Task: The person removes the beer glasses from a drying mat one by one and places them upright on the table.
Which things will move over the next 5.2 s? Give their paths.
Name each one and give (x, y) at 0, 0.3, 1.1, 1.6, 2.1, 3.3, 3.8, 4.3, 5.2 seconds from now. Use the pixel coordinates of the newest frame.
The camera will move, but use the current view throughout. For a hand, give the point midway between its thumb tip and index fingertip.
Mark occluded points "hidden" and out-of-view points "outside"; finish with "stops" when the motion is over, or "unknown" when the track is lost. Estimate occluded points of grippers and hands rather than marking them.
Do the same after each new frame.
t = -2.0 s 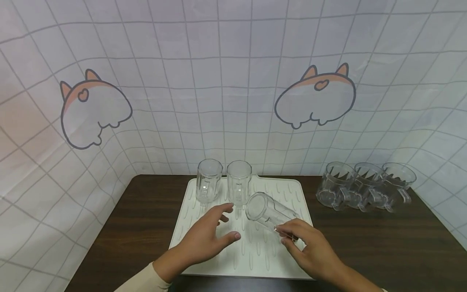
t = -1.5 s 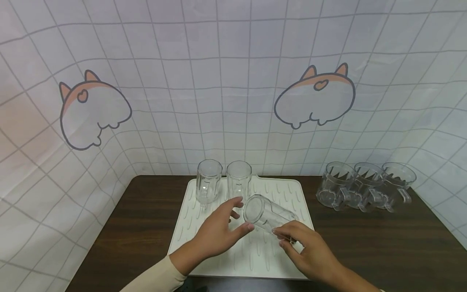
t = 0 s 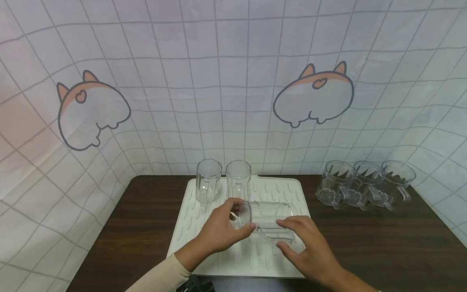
clear beer mug: (267, 217) (266, 215) (266, 211) (268, 214) (266, 216) (265, 217) (266, 215) (278, 213) (306, 212)
left hand: (249, 210) (247, 209) (248, 215) (253, 223) (256, 225) (258, 228) (256, 221) (242, 224) (196, 229)
right hand: (275, 228) (279, 223) (285, 223) (281, 226) (273, 230) (265, 240) (269, 238) (281, 236) (313, 236)

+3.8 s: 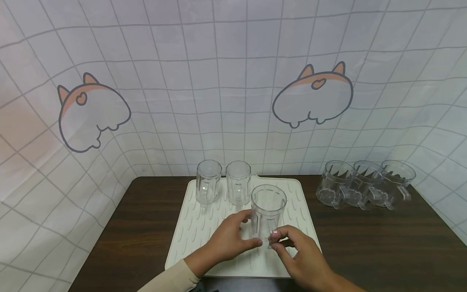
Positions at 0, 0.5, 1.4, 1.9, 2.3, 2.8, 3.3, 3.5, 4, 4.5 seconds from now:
clear beer mug: (266, 215) (278, 213) (304, 212) (323, 213) (340, 213) (362, 214) (379, 215) (383, 215) (392, 216) (395, 215)
left hand: (257, 222) (242, 225) (196, 230) (186, 236) (184, 238) (182, 242) stops
right hand: (270, 238) (281, 236) (313, 236) (335, 236) (352, 236) (373, 239) (391, 234) (395, 235) (405, 236) (406, 232)

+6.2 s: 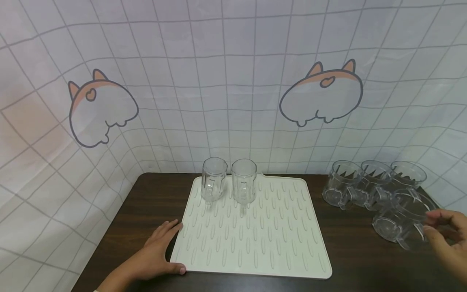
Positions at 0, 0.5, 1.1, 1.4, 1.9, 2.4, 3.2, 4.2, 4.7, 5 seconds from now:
clear beer mug: (244, 181) (244, 181) (244, 181) (244, 181) (244, 181) (244, 181) (244, 181) (248, 183) (258, 190) (265, 195)
right hand: (418, 217) (368, 204) (320, 198) (302, 197) (278, 198) (260, 198) (244, 198) (248, 201) (259, 209) (267, 215)

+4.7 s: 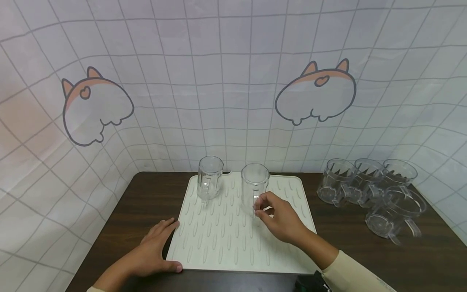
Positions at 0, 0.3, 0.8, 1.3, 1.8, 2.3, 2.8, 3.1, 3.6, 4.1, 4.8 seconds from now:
clear beer mug: (254, 188) (261, 193) (273, 200) (277, 202) (279, 201) (276, 201) (274, 202) (273, 202) (270, 204) (268, 206) (265, 207)
left hand: (183, 238) (183, 238) (183, 238) (183, 238) (185, 239) (198, 224) (216, 214) (226, 210) (240, 203) (251, 197) (251, 198)
right hand: (255, 207) (262, 213) (273, 220) (277, 223) (279, 222) (277, 221) (276, 221) (275, 222) (273, 224) stops

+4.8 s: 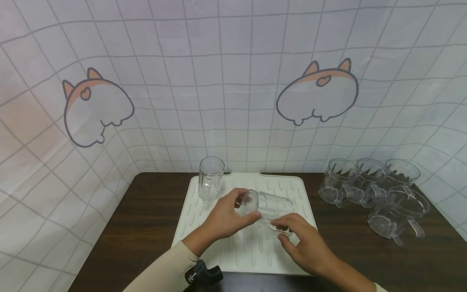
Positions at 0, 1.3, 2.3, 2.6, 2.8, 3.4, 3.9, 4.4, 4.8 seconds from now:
clear beer mug: (267, 208) (266, 202) (263, 204) (261, 204) (261, 205) (265, 205) (279, 205) (293, 206) (302, 207)
left hand: (253, 199) (247, 207) (253, 212) (253, 213) (254, 215) (252, 213) (233, 217) (212, 225) (199, 229)
right hand: (273, 225) (283, 215) (266, 221) (263, 225) (263, 228) (268, 228) (283, 227) (297, 228) (308, 231)

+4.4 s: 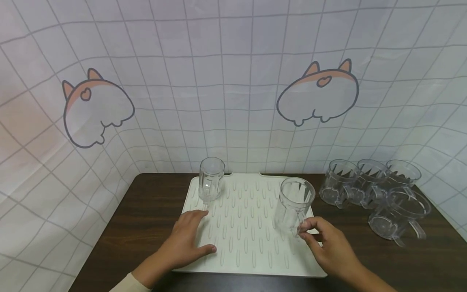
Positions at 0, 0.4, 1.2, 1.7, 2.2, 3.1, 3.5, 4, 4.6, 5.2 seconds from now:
clear beer mug: (293, 207) (303, 208) (327, 211) (347, 214) (362, 216) (366, 214) stops
left hand: (212, 226) (199, 230) (190, 238) stops
right hand: (298, 229) (309, 232) (334, 237) (354, 239) (368, 241) (375, 242) (376, 240) (374, 235) (329, 221) (287, 207)

